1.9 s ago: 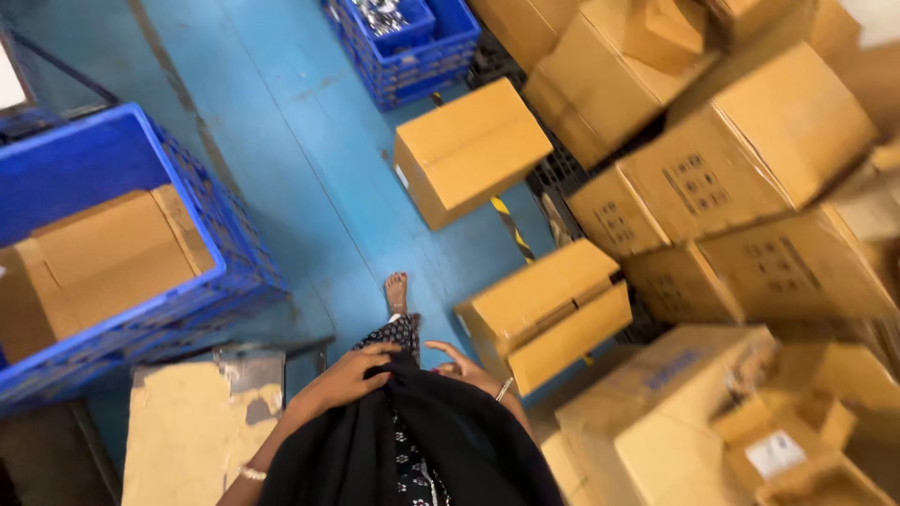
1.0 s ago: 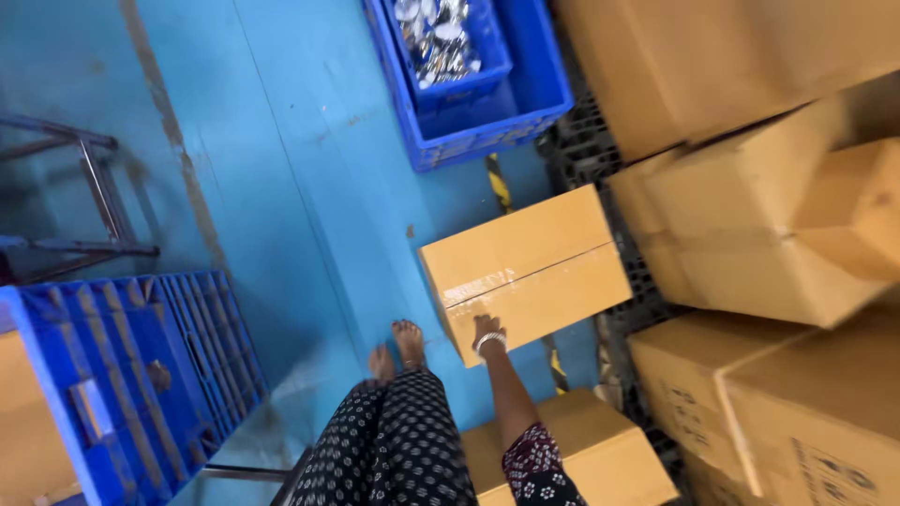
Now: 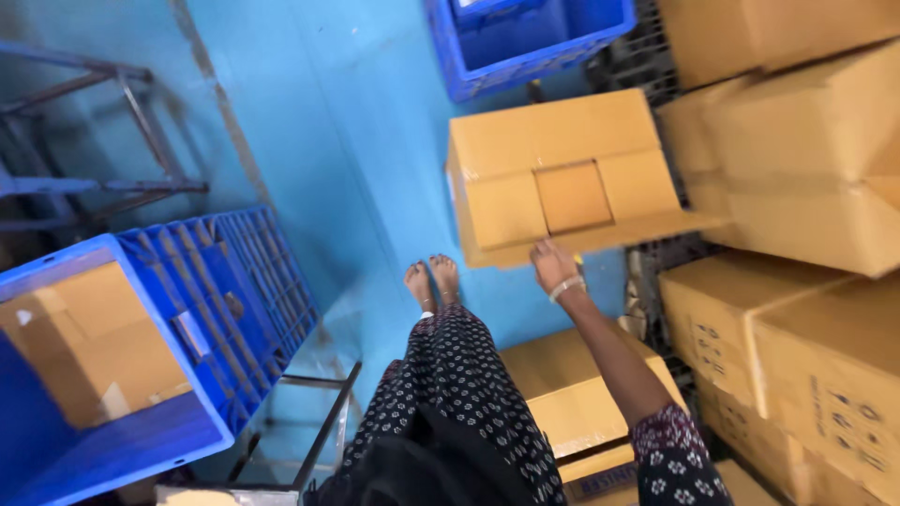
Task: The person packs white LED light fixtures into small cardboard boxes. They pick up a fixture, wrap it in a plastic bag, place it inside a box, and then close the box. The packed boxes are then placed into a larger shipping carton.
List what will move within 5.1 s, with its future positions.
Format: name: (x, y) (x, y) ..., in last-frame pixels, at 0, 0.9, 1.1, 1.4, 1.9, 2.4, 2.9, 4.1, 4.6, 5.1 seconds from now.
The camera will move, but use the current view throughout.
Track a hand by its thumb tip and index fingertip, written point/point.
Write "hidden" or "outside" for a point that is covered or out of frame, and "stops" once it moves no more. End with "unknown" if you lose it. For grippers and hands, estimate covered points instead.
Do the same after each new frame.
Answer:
large cardboard shipping carton: (562, 180) outside outside outside outside outside outside outside outside outside
left hand: (339, 492)/(342, 470) (240, 437)/(305, 380) (284, 483)/(325, 413) outside/(368, 470) outside outside outside outside outside outside
right hand: (540, 261)/(536, 258) outside outside outside outside outside outside outside outside outside

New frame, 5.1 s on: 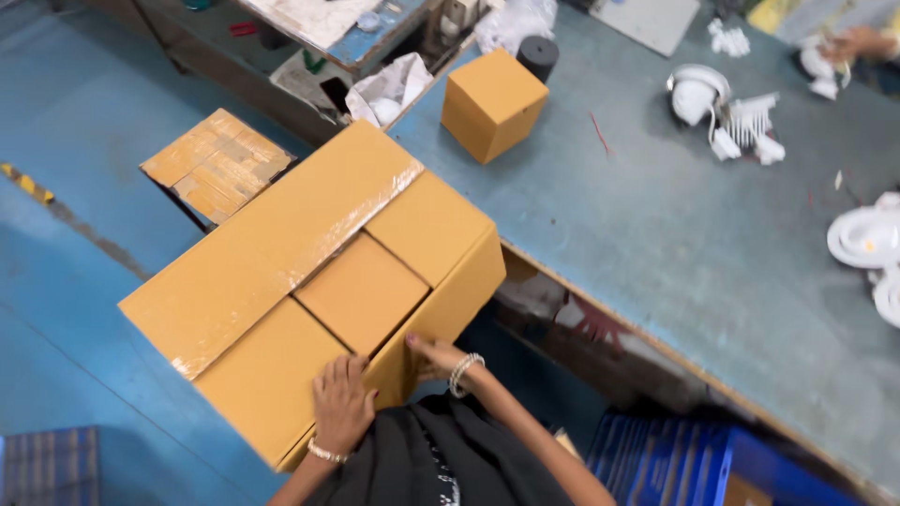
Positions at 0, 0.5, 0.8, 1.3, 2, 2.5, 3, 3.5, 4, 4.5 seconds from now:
large cardboard shipping carton: (323, 288) (298, 335) (291, 333) (266, 317) (276, 337) (326, 286) (328, 299) (327, 306) (345, 297) (345, 297)
small cardboard box: hidden hidden hidden hidden hidden (419, 233) (414, 236) (429, 221) (462, 141) (625, 150)
left hand: (374, 388)/(362, 355) (333, 260)/(295, 278) (291, 249)/(258, 242) (255, 147)/(219, 151) (380, 230)/(324, 247) (544, 162)/(484, 131) (394, 253)/(354, 268) (404, 224)/(394, 229) (449, 242)/(446, 226) (763, 244)/(788, 207)
right hand: (409, 337)/(420, 343) (555, 323)/(542, 324) (651, 313)/(648, 312) (649, 280)/(645, 285) (631, 264)/(631, 272) (541, 204)/(533, 174) (516, 169)/(515, 192) (518, 173)/(517, 195) (545, 187)/(535, 205) (751, 218)/(740, 219)

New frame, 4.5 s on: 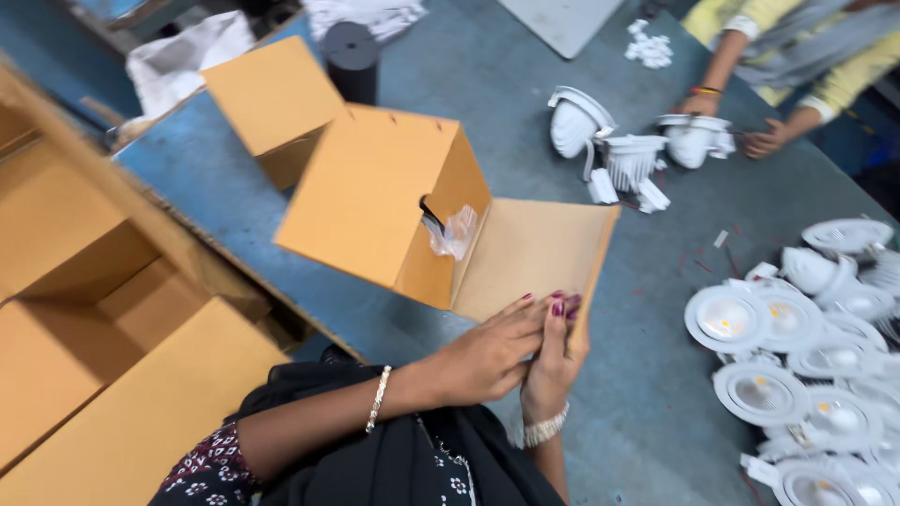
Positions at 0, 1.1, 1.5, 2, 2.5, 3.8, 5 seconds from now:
small cardboard box: (394, 204) (430, 279) (465, 281) (382, 223) (334, 208) stops
clear plastic bag: (453, 232) (453, 232) (464, 297) (594, 280) (590, 297) (587, 205) (523, 239)
white LED light fixture: (693, 139) (693, 139) (693, 139) (693, 139) (693, 139) (693, 139) (625, 190)
left hand: (531, 363)/(567, 321) (411, 268)/(413, 222) (384, 262)/(388, 271) (289, 219)/(300, 224) (523, 260)/(517, 242) (513, 240)/(507, 245) (460, 222)/(465, 216)
right hand: (550, 310)/(549, 300) (540, 277)/(551, 268) (455, 309)/(480, 271) (576, 296)/(578, 286) (597, 314)/(600, 300) (550, 248)/(593, 217) (623, 169)/(681, 182)

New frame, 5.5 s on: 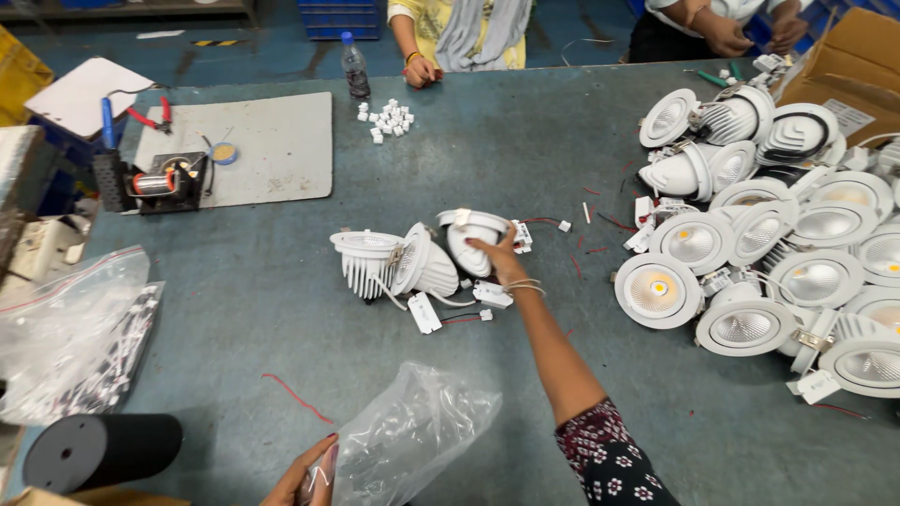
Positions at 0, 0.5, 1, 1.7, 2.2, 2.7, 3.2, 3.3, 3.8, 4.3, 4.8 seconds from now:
small cardboard box: (98, 499) (98, 499) (98, 499) (98, 499) (98, 499) (98, 499) (98, 499) (98, 499) (98, 499) (98, 499) outside
clear plastic bag: (411, 433) (442, 487) outside outside outside outside (479, 497) (474, 492) (471, 500) (472, 467) outside
white LED light fixture: (475, 240) (682, 411) outside outside outside outside outside outside outside (463, 489) outside
left hand: (332, 454)/(326, 439) (357, 472)/(351, 458) outside outside outside outside (485, 493)/(488, 476) (474, 484)/(475, 466) (477, 471)/(479, 465) outside outside
right hand: (467, 241)/(499, 218) (742, 421)/(666, 349) outside outside outside outside/(580, 505) (531, 478)/(514, 476) (544, 477)/(546, 461) (521, 497)/(508, 471) (499, 480)/(496, 474) (554, 487)/(545, 496)

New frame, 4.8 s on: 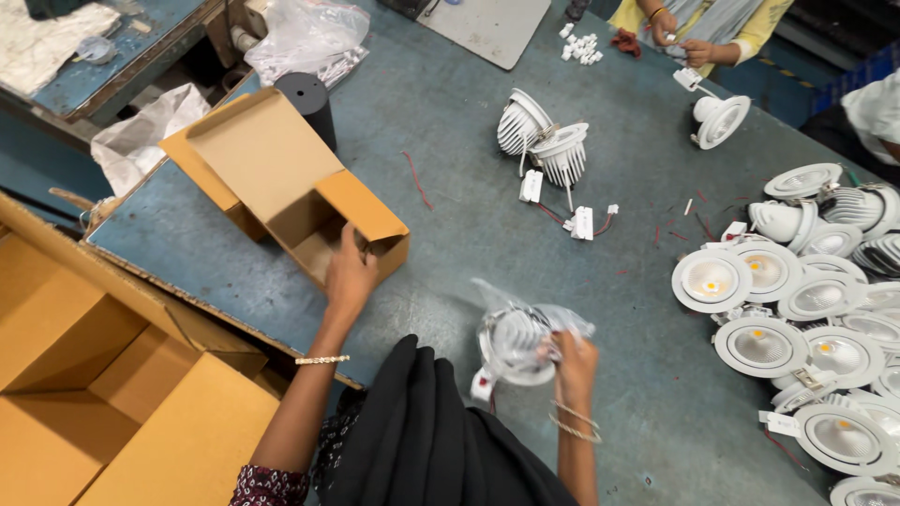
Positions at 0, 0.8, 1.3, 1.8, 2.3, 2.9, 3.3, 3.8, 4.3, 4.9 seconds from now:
small cardboard box: (337, 232) (587, 332) (514, 291) (512, 289) (539, 281) (518, 295) (513, 309) stops
clear plastic bag: (527, 337) (550, 349) (681, 414) (724, 476) (624, 369) (590, 325) (556, 299) (520, 310) (527, 319) (533, 307)
white LED light fixture: (517, 344) (520, 345) (649, 400) (694, 457) (589, 355) (556, 326) (516, 308) (501, 317) (505, 322) (505, 315)
left hand: (376, 253)/(352, 221) (518, 384)/(542, 332) (556, 391)/(549, 309) (523, 344)/(546, 290) (523, 343)/(555, 321) (490, 361)/(500, 355) (484, 375)/(487, 369) (489, 363)/(491, 351) (498, 376)/(519, 352) (480, 328)/(500, 308)
right hand: (561, 336)/(550, 338) (600, 351)/(592, 343) (744, 461)/(732, 434) outside/(775, 501) (683, 405)/(673, 397) (630, 361)/(625, 354) (564, 321)/(566, 325) (511, 345)/(527, 322) (508, 382)/(471, 382) (508, 373)/(521, 353)

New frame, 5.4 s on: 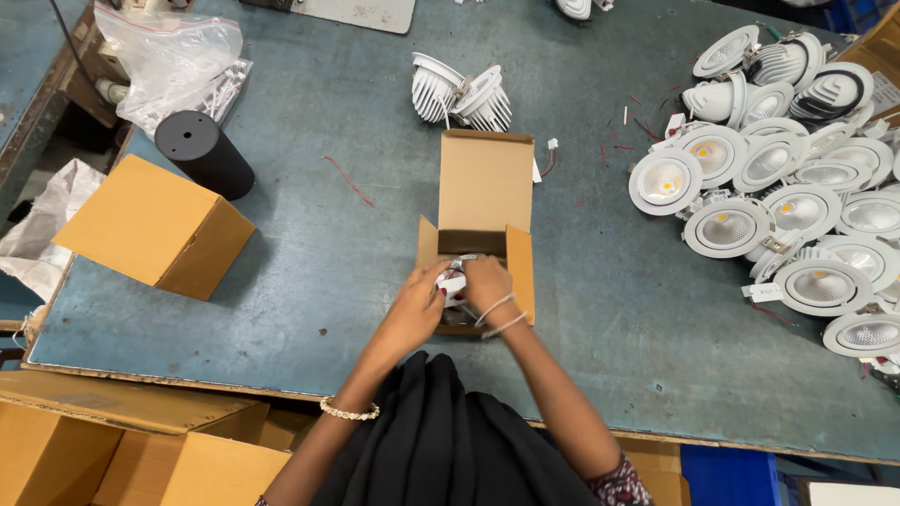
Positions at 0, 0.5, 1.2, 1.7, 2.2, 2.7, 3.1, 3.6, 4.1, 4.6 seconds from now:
small cardboard box: (478, 277) (479, 277) (487, 277) (485, 277) (486, 282) (484, 283) (485, 281) (364, 268) (268, 320) (233, 308)
white LED light fixture: (458, 285) (477, 281) (483, 284) (492, 296) hidden hidden hidden hidden hidden hidden
left hand: (440, 289)/(446, 261) (423, 275)/(418, 244) (453, 274)/(452, 246) (489, 306)/(489, 262) (479, 315)/(487, 289) (443, 334)/(445, 318) (445, 330)/(438, 319) (350, 332)/(329, 325) (320, 344)/(286, 375) (275, 336)/(240, 369)
right hand: (459, 290)/(463, 273) (442, 283)/(457, 262) (444, 273)/(452, 271) (515, 257)/(540, 235) (522, 283)/(533, 242) (521, 335)/(526, 317) (529, 319)/(541, 293) (406, 276)/(399, 246) (292, 290)/(278, 277) (241, 270)/(237, 266)

